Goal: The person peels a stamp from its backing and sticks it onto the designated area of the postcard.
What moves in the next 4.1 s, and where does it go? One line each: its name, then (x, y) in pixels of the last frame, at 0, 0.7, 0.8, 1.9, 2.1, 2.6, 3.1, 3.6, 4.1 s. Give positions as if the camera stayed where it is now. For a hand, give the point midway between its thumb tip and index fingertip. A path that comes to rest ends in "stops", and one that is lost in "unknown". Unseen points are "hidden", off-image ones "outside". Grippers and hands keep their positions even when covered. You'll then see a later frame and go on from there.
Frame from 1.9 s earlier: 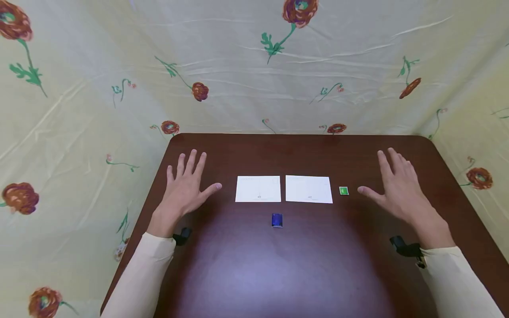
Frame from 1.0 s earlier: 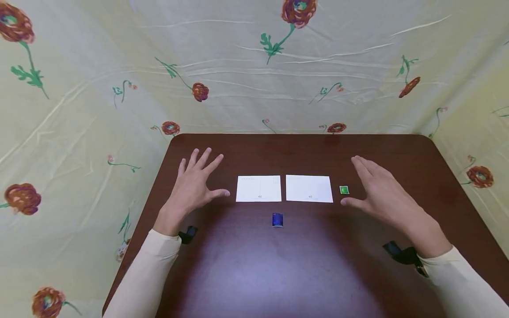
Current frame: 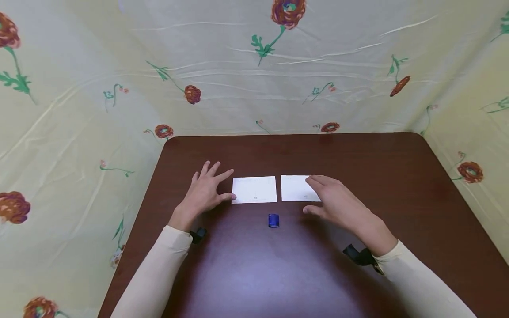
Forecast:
blue postage stamp: (274, 220) (274, 220) (274, 220) (272, 220) (272, 220) (274, 218) (275, 210) (269, 205) (264, 205)
right hand: (298, 195) (276, 207) (275, 210) (267, 219) (267, 217) (270, 213) (270, 208) (263, 203) (258, 203)

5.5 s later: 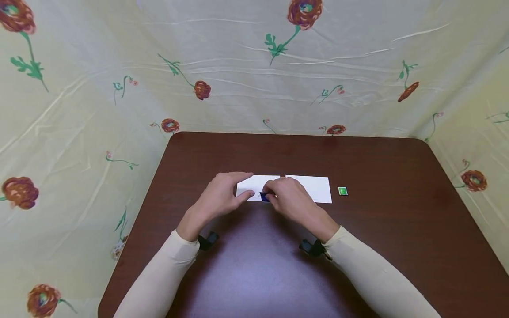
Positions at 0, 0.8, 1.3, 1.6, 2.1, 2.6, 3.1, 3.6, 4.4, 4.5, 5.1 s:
left hand: (246, 185) (252, 195) (251, 195) (249, 191) (251, 193) (252, 195) stops

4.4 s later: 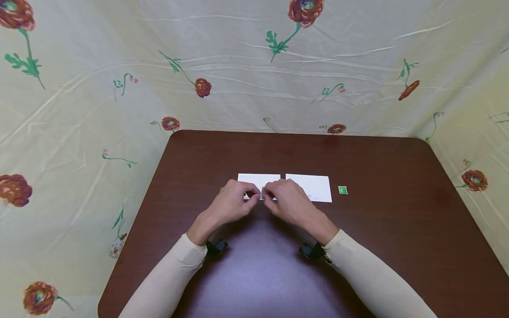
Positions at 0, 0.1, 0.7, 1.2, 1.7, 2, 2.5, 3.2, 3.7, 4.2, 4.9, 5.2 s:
white stamp backing paper: hidden hidden hidden (271, 191) (277, 191) (275, 200) (274, 212) (270, 220) stops
right hand: (260, 197) (260, 196) (263, 193) (270, 190) (276, 190) (276, 198) (274, 209) (273, 215) (269, 205) (261, 199) (257, 201) (257, 200)

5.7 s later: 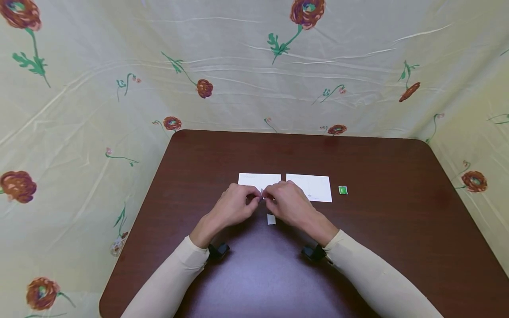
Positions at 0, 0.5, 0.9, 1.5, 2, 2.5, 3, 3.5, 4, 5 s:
blue postage stamp: (262, 195) (262, 197) (262, 196) (264, 183) (269, 171) (272, 171) (274, 176) stops
left hand: (253, 198) (249, 193) (250, 194) (252, 181) (256, 168) (260, 168) (261, 173) (263, 177) stops
right hand: (258, 198) (261, 197) (261, 193) (263, 182) (267, 169) (270, 169) (271, 173) (273, 177) stops

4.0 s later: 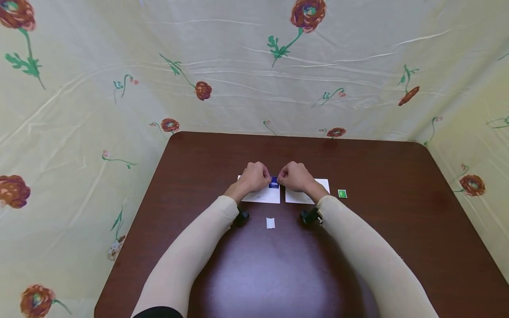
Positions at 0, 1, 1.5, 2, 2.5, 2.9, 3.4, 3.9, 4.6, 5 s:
white postcard: (304, 194) (304, 194) (304, 194) (316, 190) stops
left hand: (261, 180) (262, 181) (262, 179) (263, 180) (263, 182) (262, 183) (260, 183) (262, 177) (276, 177) (280, 180)
right hand: (271, 181) (272, 181) (271, 180) (269, 181) (269, 183) (269, 183) (268, 184) (276, 177) (301, 168) (314, 171)

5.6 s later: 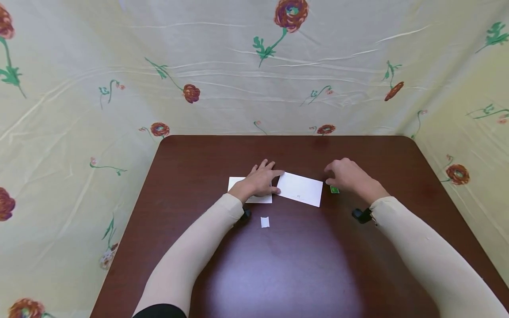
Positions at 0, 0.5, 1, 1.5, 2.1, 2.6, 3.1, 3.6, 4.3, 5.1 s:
green postage stamp: (335, 189) (335, 189) (333, 188) (334, 186) (331, 185) (321, 189) (309, 198) (303, 194) (300, 193) (297, 191)
right hand: (317, 177) (324, 185) (327, 188) (329, 185) (327, 185) (316, 189) (306, 196) (300, 192) (296, 193) (292, 192)

